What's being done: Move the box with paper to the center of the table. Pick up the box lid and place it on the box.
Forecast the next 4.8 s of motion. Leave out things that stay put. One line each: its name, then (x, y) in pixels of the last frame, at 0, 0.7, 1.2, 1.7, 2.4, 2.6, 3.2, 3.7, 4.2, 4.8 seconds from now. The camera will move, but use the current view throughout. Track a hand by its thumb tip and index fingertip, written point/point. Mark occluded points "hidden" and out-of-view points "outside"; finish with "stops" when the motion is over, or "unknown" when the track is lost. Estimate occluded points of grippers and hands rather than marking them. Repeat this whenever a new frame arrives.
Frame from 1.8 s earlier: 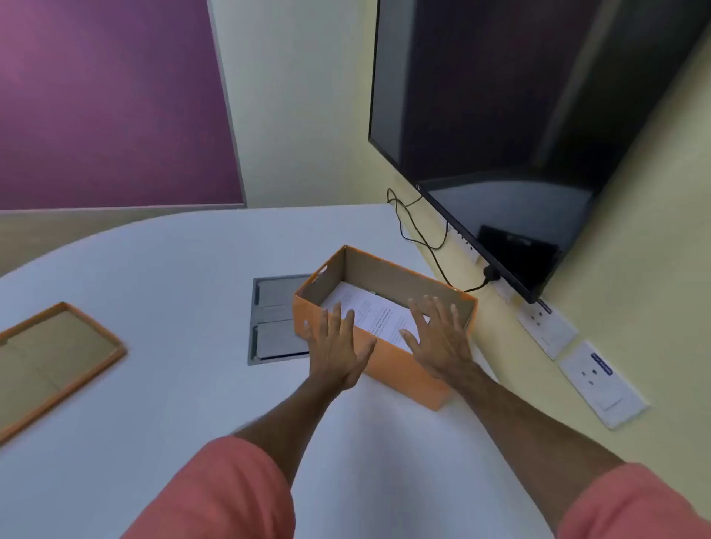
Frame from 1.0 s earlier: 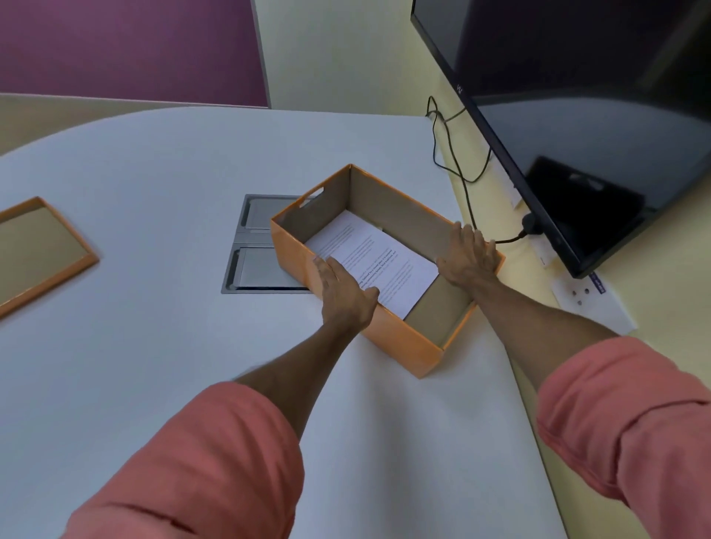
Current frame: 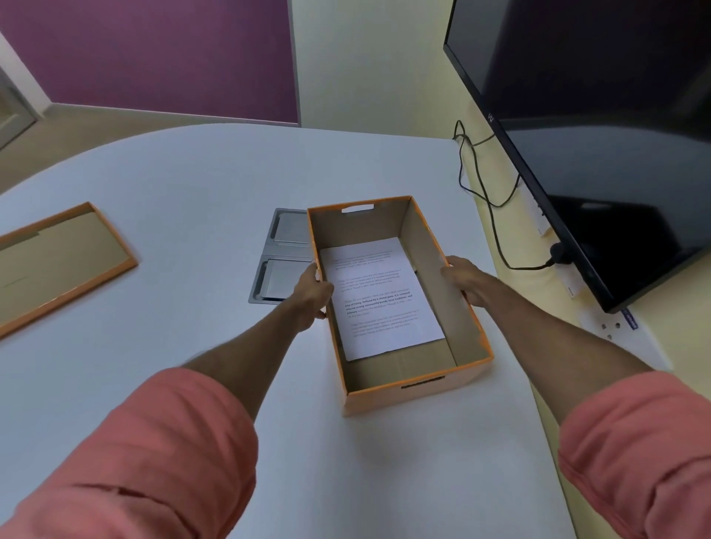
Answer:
orange cardboard box: (391, 302) (290, 323) (270, 362) (287, 379) (273, 316) stops
orange box lid: (56, 264) (56, 264) (56, 264) (56, 264) (56, 264) (56, 264) (56, 264) (56, 264) (4, 284) (43, 302)
left hand: (331, 294)/(324, 266) (184, 297)/(195, 271) (156, 336)/(168, 309) (176, 360)/(180, 338) (173, 335)/(167, 291) (145, 326)/(138, 282) outside outside outside (26, 329)/(15, 311)
right hand: (444, 271)/(436, 270) (337, 270)/(324, 296) (302, 340)/(305, 352) (318, 340)/(338, 353) (249, 328)/(290, 292) (204, 318)/(248, 278) (10, 281)/(66, 234) outside/(10, 225) outside/(23, 277) (56, 322)/(66, 291)

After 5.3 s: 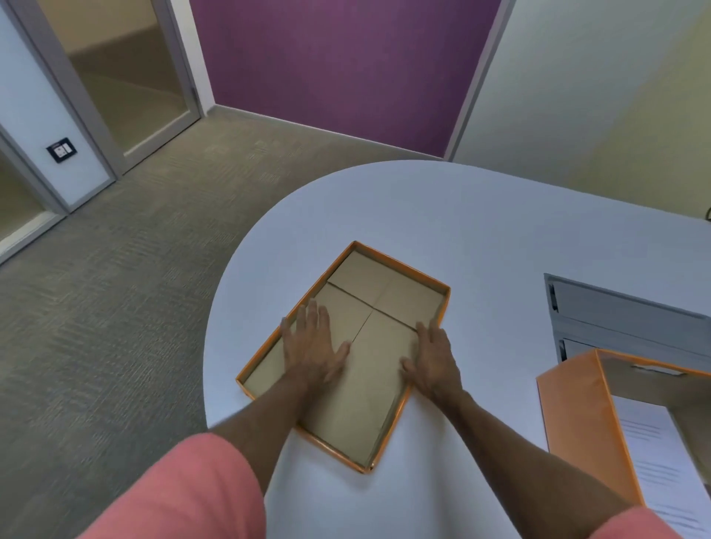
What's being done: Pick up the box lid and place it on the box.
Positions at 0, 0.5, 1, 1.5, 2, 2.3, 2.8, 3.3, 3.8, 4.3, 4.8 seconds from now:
orange box lid: (350, 350) (364, 356) (450, 311) (642, 348) outside outside outside outside outside outside outside
left hand: (346, 336)/(317, 301) (311, 313)/(303, 329) (390, 304)/(387, 280) (577, 330)/(561, 308) outside outside outside outside/(677, 334) (697, 367)/(676, 383) (661, 415)/(621, 390) (680, 460)/(640, 421)
right hand: (402, 359)/(423, 324) (431, 371)/(436, 359) (546, 324)/(543, 299) outside outside outside outside outside outside outside outside

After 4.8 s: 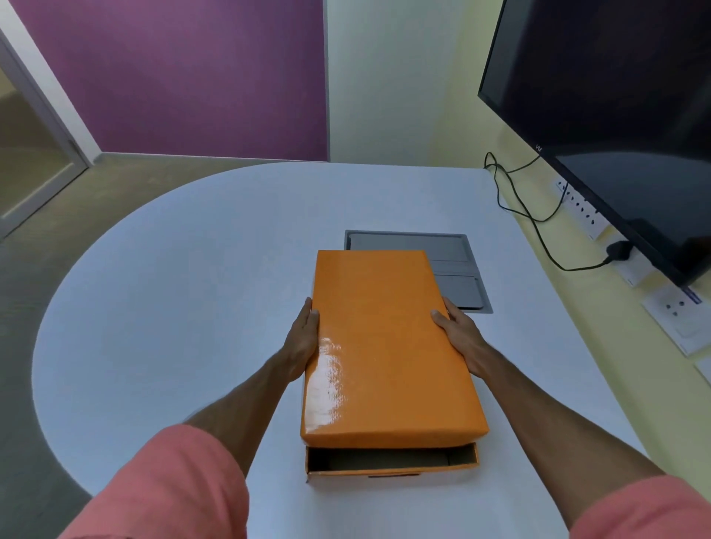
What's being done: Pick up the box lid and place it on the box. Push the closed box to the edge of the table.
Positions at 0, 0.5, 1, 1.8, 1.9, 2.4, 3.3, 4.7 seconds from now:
orange box lid: (384, 347) (388, 367) (381, 368) (384, 368) (385, 370) (384, 371) (388, 372) (559, 395)
left hand: (317, 307)/(318, 297) (316, 332)/(309, 319) (370, 373)/(355, 338) (371, 387)/(358, 351) (371, 385)/(360, 352) (369, 323)/(356, 293) (327, 314)/(309, 311) (497, 369)/(471, 353)
right hand: (431, 311)/(440, 297) (436, 330)/(442, 313) (390, 372)/(406, 335) (381, 391)/(394, 356) (381, 388)/(394, 355) (371, 316)/(384, 288) (424, 319)/(457, 307) (622, 381)/(618, 382)

